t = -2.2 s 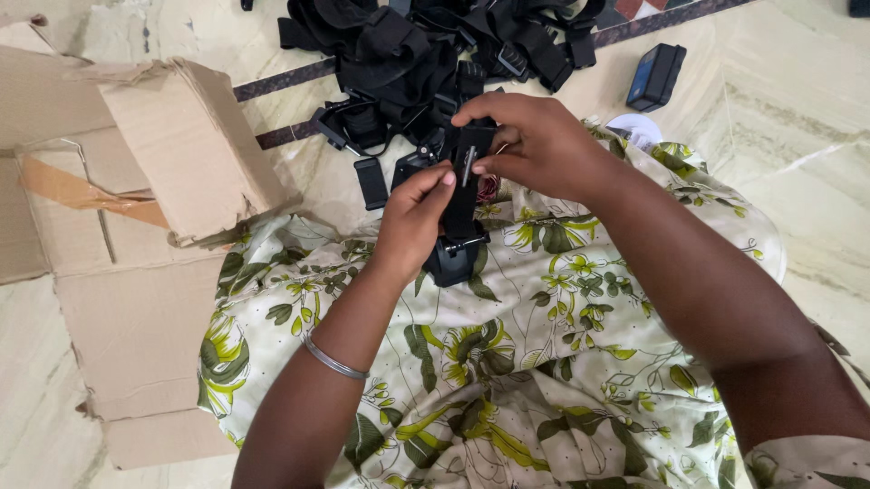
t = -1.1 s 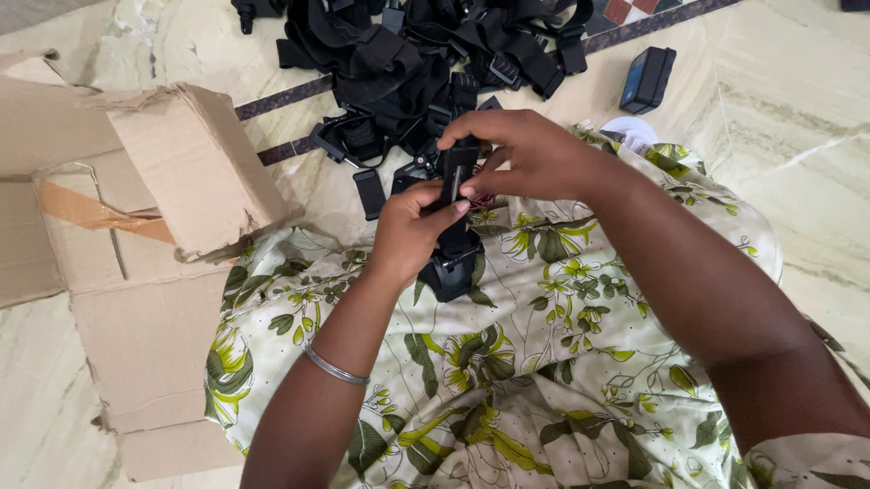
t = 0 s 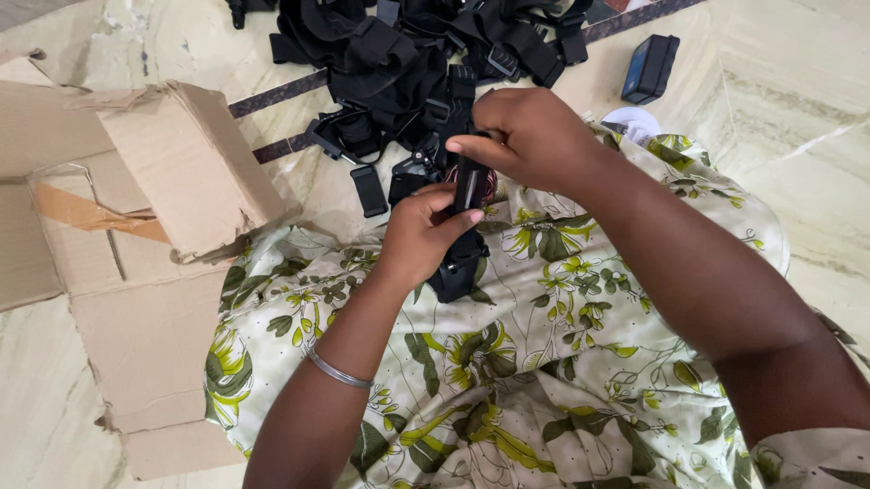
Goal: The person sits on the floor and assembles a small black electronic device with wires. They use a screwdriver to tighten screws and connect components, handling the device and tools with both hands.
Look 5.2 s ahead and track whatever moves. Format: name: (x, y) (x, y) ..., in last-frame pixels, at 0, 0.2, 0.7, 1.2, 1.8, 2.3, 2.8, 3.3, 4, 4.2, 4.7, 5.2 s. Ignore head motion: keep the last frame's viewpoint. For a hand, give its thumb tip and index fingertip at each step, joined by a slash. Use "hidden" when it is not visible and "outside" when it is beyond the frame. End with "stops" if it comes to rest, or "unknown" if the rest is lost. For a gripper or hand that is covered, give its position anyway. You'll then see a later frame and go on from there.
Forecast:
left hand: (479, 216)/(479, 199) (480, 217)/(479, 202) (481, 218)/(479, 205) (485, 225)/(478, 220) (485, 223)/(469, 176) (482, 223)/(474, 204) (477, 223)/(471, 198) (478, 224)/(471, 196) (478, 228)/(468, 201) (476, 228)/(469, 194) stops
right hand: (454, 153)/(499, 139) (456, 150)/(513, 146) (480, 153)/(476, 135) (462, 133)/(513, 155) (461, 152)/(501, 152) (474, 135)/(469, 120) (462, 143)/(495, 137) (464, 154)/(484, 137) (461, 155)/(463, 140) (477, 144)/(467, 124) (470, 155)/(457, 142) (471, 148)/(469, 117)

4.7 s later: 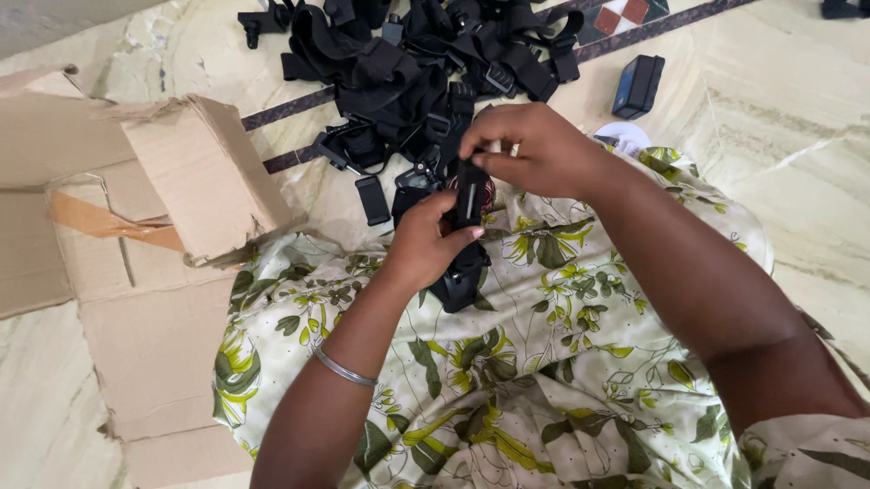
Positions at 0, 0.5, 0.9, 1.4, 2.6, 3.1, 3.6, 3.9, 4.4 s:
long black clamp body with white label: (470, 194) (471, 191) (472, 196) (475, 191) hidden (548, 120) stops
black L-shaped clamp jaw: hidden hidden hidden hidden (493, 112) (493, 193) stops
left hand: (479, 235)/(473, 206) (480, 235)/(474, 203) (480, 236)/(473, 202) (480, 236)/(473, 201) (489, 246)/(488, 206) (477, 257)/(479, 218) (477, 255)/(478, 215) stops
right hand: (473, 165)/(461, 153) (474, 159)/(472, 129) (475, 168)/(471, 148) (476, 179)/(458, 144) (494, 118)/(483, 97) (502, 196)/(485, 154) stops

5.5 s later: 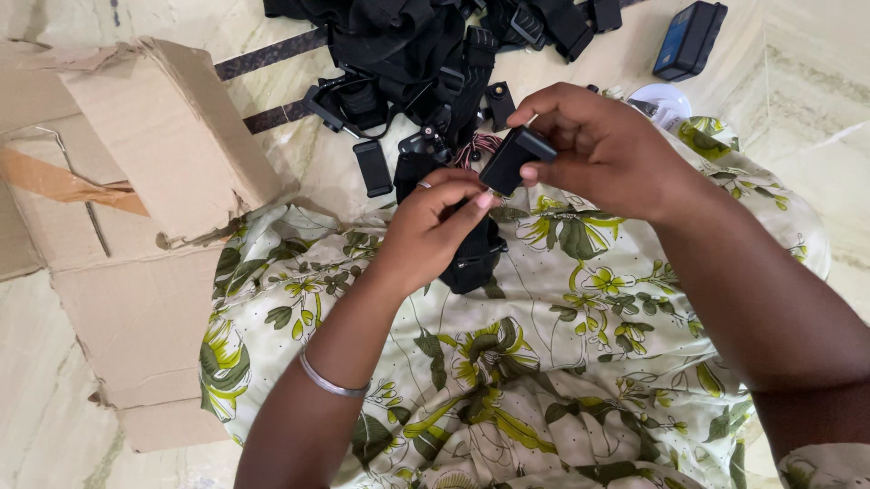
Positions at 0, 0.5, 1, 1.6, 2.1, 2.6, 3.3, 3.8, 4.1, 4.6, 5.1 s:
black L-shaped clamp jaw: (515, 159) (513, 162) (512, 176) (513, 159) (499, 149) (503, 139) (516, 128) (517, 125) (511, 127) (514, 124) (518, 117)
thin silver metal spring: (489, 194) (487, 199) hidden hidden (475, 190) (466, 179) (476, 169) (475, 167) stops
left hand: (488, 203)/(494, 201) (492, 212)/(483, 206) (490, 213)/(482, 189) (482, 210)/(482, 202) (487, 204)/(470, 182) (454, 171)/(471, 190) (475, 187)/(451, 153) (458, 172)/(454, 152) (471, 176)/(467, 169) (455, 174)/(465, 174) (469, 181)/(462, 169)
right hand: (530, 171)/(513, 128) (536, 174)/(509, 122) (536, 184)/(516, 148) (535, 169)/(513, 126) (518, 153)/(499, 112) (521, 144)/(509, 100) (532, 133)/(524, 88) (536, 129)/(527, 85) (530, 133)/(522, 88) (532, 127)/(522, 84) (537, 119)/(530, 76)

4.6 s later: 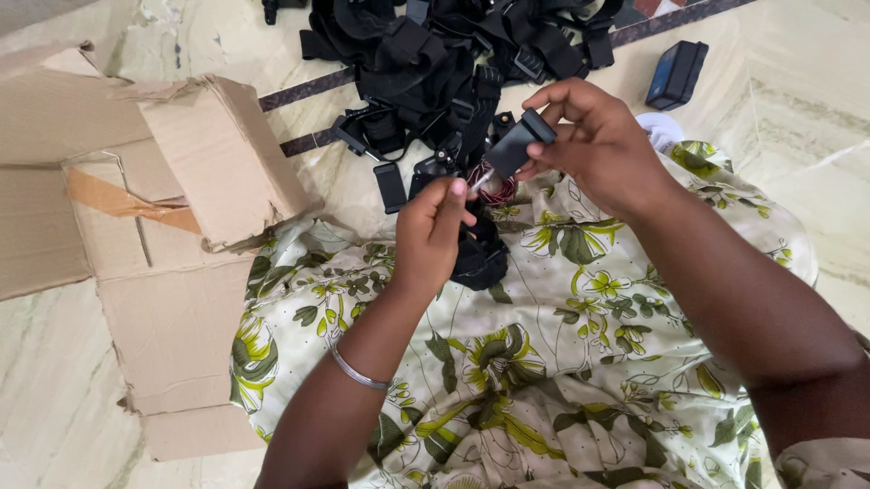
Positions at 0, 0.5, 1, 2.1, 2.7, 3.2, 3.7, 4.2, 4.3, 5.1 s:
black L-shaped clamp jaw: (518, 144) (521, 137) (540, 123) (526, 141) (537, 130) (513, 150) (530, 142) (533, 147) (529, 149) (560, 121)
thin silver metal spring: (480, 181) (482, 175) (494, 167) (489, 185) (502, 174) (488, 199) (506, 181) (510, 189) (507, 188) (522, 170)
left hand: (464, 187)/(473, 188) (477, 194)/(471, 184) (481, 194)/(471, 185) (500, 196)/(494, 201) (495, 197)/(493, 193) (509, 211)/(487, 211) (499, 195)/(499, 200) (504, 197)/(509, 204) (510, 202)/(507, 201) (497, 190)/(498, 182)
right hand: (534, 147)/(526, 109) (539, 140)/(532, 102) (554, 127)/(548, 80) (545, 146)/(534, 105) (553, 135)/(545, 89) (527, 151)/(514, 115) (541, 139)/(530, 100) (548, 148)/(537, 106) (545, 151)/(532, 111) (575, 120)/(571, 78)

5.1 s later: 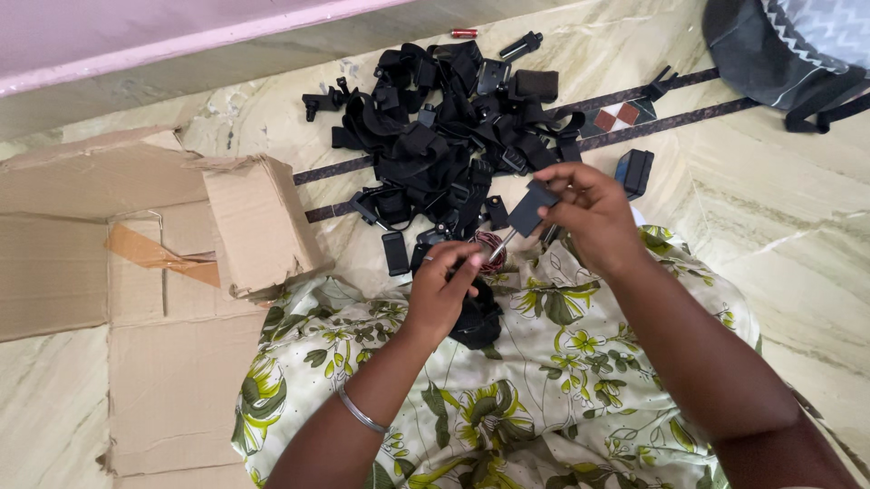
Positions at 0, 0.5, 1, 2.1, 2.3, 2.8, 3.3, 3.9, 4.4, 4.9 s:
black L-shaped clamp jaw: (531, 208) (546, 196) (530, 204) (517, 214) (517, 214) (524, 210) (520, 212) (530, 204) (522, 209) (527, 201)
thin silver metal spring: (502, 244) (506, 230) (490, 235) (482, 249) (482, 250) (484, 247) (482, 250) (488, 241) stops
left hand: (481, 259)/(482, 254) (479, 262)/(480, 247) (476, 266)/(469, 245) (472, 256)/(475, 250) (479, 264)/(470, 249) (460, 251)/(471, 254) (479, 268)/(476, 256) (460, 262)/(471, 263) stops
right hand: (543, 208)/(539, 177) (559, 197)/(559, 164) (542, 205)/(543, 176) (531, 217)/(531, 185) (532, 215)/(532, 184) (537, 210)/(535, 181) (536, 211)/(533, 180) (544, 204)/(542, 177) stops

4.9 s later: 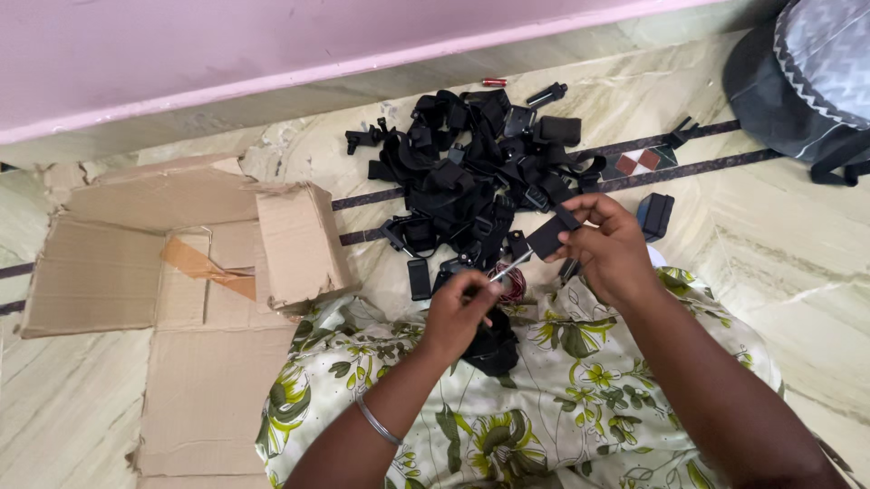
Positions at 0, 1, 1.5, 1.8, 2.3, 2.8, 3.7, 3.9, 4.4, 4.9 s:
black L-shaped clamp jaw: (552, 232) (517, 267) (473, 279) (467, 279) (465, 279) (453, 281) (462, 292) (462, 291) (457, 285) (454, 280)
thin silver metal spring: (510, 268) (517, 281) (520, 288) (522, 272) (512, 275) (544, 264) (516, 284) (510, 288) (505, 277) (502, 274)
left hand: (489, 286)/(496, 291) (492, 289)/(487, 264) (469, 280)/(465, 277) (465, 285)/(462, 272) (462, 288)/(462, 273) (446, 279)/(465, 280) (452, 282)/(471, 285) (451, 282)/(470, 286) (446, 280)/(466, 288) (444, 276)/(464, 285)
right hand: (566, 233)/(563, 208) (520, 264)/(531, 247) (530, 270)/(520, 279) (536, 280)/(526, 254) (530, 269)/(529, 278) (549, 247)/(548, 231) (542, 284)/(543, 272) (529, 292)/(533, 282) (528, 267)/(538, 264) (520, 274)/(535, 279)

